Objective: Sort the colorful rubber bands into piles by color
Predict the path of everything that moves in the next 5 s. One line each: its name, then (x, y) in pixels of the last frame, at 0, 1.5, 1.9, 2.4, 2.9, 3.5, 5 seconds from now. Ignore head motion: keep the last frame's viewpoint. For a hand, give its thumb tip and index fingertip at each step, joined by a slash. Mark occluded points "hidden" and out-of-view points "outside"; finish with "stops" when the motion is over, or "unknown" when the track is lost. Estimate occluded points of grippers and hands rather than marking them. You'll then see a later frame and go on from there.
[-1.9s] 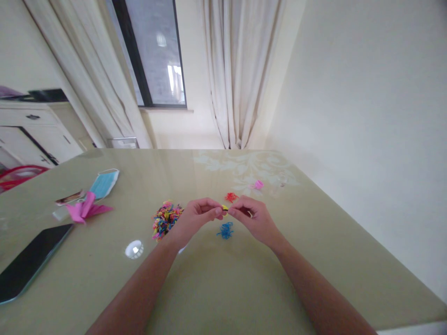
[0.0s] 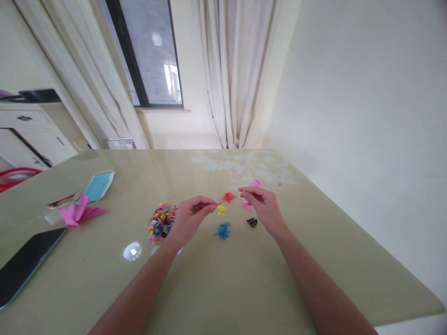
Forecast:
yellow rubber band: (239, 195) (220, 211) hidden hidden hidden hidden hidden
black rubber band: hidden hidden (210, 203) (218, 208) (252, 220) hidden hidden
left hand: (217, 206)/(216, 206) (196, 200)/(197, 202) (209, 202)/(209, 200) (217, 209)/(217, 205) (183, 211)/(185, 216) (198, 199)/(197, 199) (192, 213)/(194, 213)
right hand: (241, 192)/(239, 191) (222, 210)/(220, 212) (224, 205)/(222, 206) (224, 208)/(221, 208) (253, 217)/(256, 222) (242, 210)/(253, 216) (245, 190)/(245, 201)

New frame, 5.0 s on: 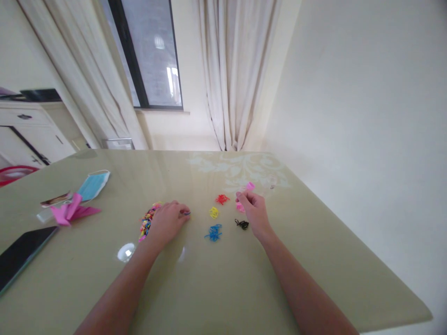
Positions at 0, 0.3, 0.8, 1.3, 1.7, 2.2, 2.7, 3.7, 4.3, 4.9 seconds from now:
blue rubber band: hidden hidden (213, 211) (222, 206) (216, 229) hidden hidden hidden hidden hidden
black rubber band: hidden hidden hidden hidden hidden (213, 214) (222, 208) (243, 213) (244, 222) hidden
red rubber band: hidden hidden hidden hidden hidden (210, 216) (211, 211) (207, 215) (210, 214) (218, 218)
left hand: (186, 214)/(188, 214) (190, 206)/(192, 206) (213, 212)/(212, 212) (189, 215)/(188, 215) (194, 207)/(194, 210) (213, 210)/(212, 213) (213, 211)/(214, 207) (211, 208)/(211, 207) (212, 209)/(210, 208) (219, 218)/(217, 215)
right hand: (238, 192)/(238, 203) (228, 200)/(229, 210) (212, 215)/(213, 214) (223, 209)/(222, 212) (216, 227)/(215, 231) (211, 217)/(212, 216) (220, 210)/(224, 214) (242, 216)/(248, 216) (248, 221)/(246, 222) (220, 217)/(223, 220)

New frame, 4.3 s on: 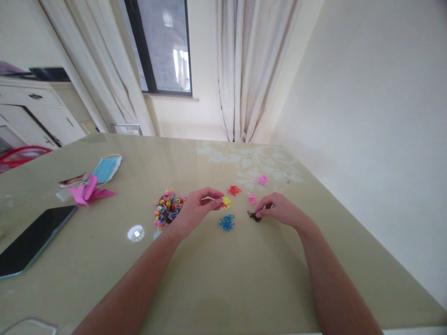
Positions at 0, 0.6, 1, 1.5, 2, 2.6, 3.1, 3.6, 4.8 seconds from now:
red rubber band: (223, 205) (231, 209) (239, 197) (238, 189) hidden hidden hidden hidden hidden
yellow rubber band: hidden hidden hidden hidden (221, 196) (230, 194) (228, 200) hidden hidden
blue rubber band: hidden hidden hidden hidden hidden hidden hidden (210, 196) (227, 207)
left hand: (226, 200)/(222, 198) (233, 209)/(229, 206) (201, 198)/(201, 197) (204, 206)/(205, 207) (220, 195)/(218, 199) (197, 201)/(200, 200) (199, 195)/(202, 197) (210, 196)/(211, 198) (203, 201)/(203, 203)
right hand: (258, 214)/(256, 215) (233, 208)/(236, 211) (244, 197)/(245, 201) (240, 187)/(239, 191) (224, 202)/(225, 200) (232, 197)/(231, 201) (231, 200)/(228, 204) (224, 202)/(222, 202) (232, 205)/(233, 210)

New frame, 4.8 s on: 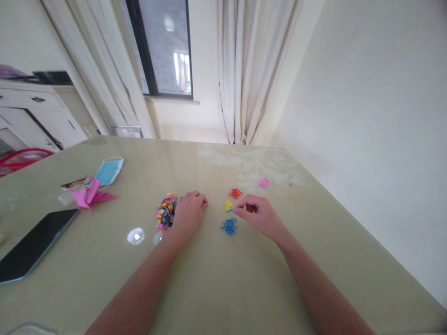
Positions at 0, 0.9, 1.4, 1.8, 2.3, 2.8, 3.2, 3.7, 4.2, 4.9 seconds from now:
pink rubber band: hidden (231, 205) (254, 191) (255, 201) hidden hidden hidden hidden hidden hidden
pink rubber band: hidden hidden hidden (200, 200) (223, 205) (228, 208) (229, 206) (229, 207) (247, 197) (253, 199)
left hand: (204, 204)/(205, 206) (228, 208)/(228, 207) (199, 200)/(198, 203) (199, 198)/(200, 201) (224, 205)/(222, 206) (228, 208)/(228, 208) (229, 207)/(228, 208) (230, 206)/(228, 208) (194, 205)/(196, 206) (192, 196)/(196, 197)
right hand: (234, 208)/(235, 213) (234, 204)/(235, 208) (256, 191)/(255, 193) (258, 200)/(257, 203) (228, 207)/(228, 203) (227, 208)/(227, 213) (229, 207)/(228, 211) (230, 209)/(230, 207) (248, 196)/(249, 197) (254, 193)/(252, 196)

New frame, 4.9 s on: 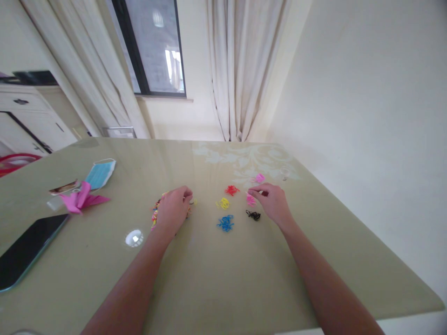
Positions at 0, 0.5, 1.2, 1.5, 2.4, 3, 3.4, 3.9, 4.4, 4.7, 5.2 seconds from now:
red rubber band: hidden (221, 202) (237, 191) (236, 191) hidden hidden hidden hidden hidden hidden hidden
yellow rubber band: hidden hidden hidden hidden (217, 197) (232, 193) (228, 201) hidden hidden hidden hidden
black rubber band: hidden hidden hidden hidden hidden hidden hidden hidden (221, 202) (221, 201) (243, 191)
left hand: (188, 195)/(192, 196) (221, 200)/(218, 200) (196, 200)/(195, 201) (195, 201)/(197, 204) (215, 196)/(215, 197) (192, 203)/(192, 202) (193, 204)/(191, 207) (197, 193)/(197, 198) (222, 201)/(219, 201) (221, 199)/(222, 200) (190, 207)/(190, 211)
right hand: (250, 189)/(249, 193) (224, 204)/(224, 202) (240, 192)/(239, 195) (241, 190)/(239, 193) (225, 202)/(224, 198) (235, 196)/(234, 200) (231, 199)/(230, 202) (230, 199)/(229, 202) (223, 205)/(221, 203) (225, 204)/(221, 203) (247, 190)/(244, 192)

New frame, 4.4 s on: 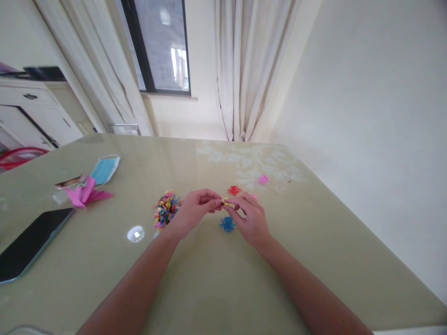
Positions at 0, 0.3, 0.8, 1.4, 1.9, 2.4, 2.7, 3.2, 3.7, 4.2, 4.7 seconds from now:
black rubber band: (223, 202) (224, 201) (246, 192) (255, 213) hidden hidden hidden hidden hidden hidden hidden
pink rubber band: hidden hidden hidden hidden (222, 206) (227, 205) (247, 189) (253, 184) (254, 191) hidden hidden
pink rubber band: hidden hidden hidden hidden hidden hidden hidden hidden hidden (218, 198) (229, 202)
left hand: (225, 201)/(221, 201) (224, 199)/(224, 199) (192, 206)/(191, 210) (202, 196)/(204, 198) (224, 203)/(220, 204) (227, 205)/(224, 203) (205, 194)/(204, 197) (193, 194)/(193, 195) (188, 197)/(189, 200) (217, 191)/(212, 190) (230, 201)/(228, 203)
right hand: (225, 205)/(224, 203) (228, 204)/(224, 203) (250, 191)/(247, 193) (255, 208)/(261, 215) (236, 204)/(239, 201) (231, 204)/(228, 203) (252, 190)/(249, 189) (255, 186)/(251, 185) (256, 190)/(252, 191) (237, 196)/(236, 189) (234, 203)/(230, 203)

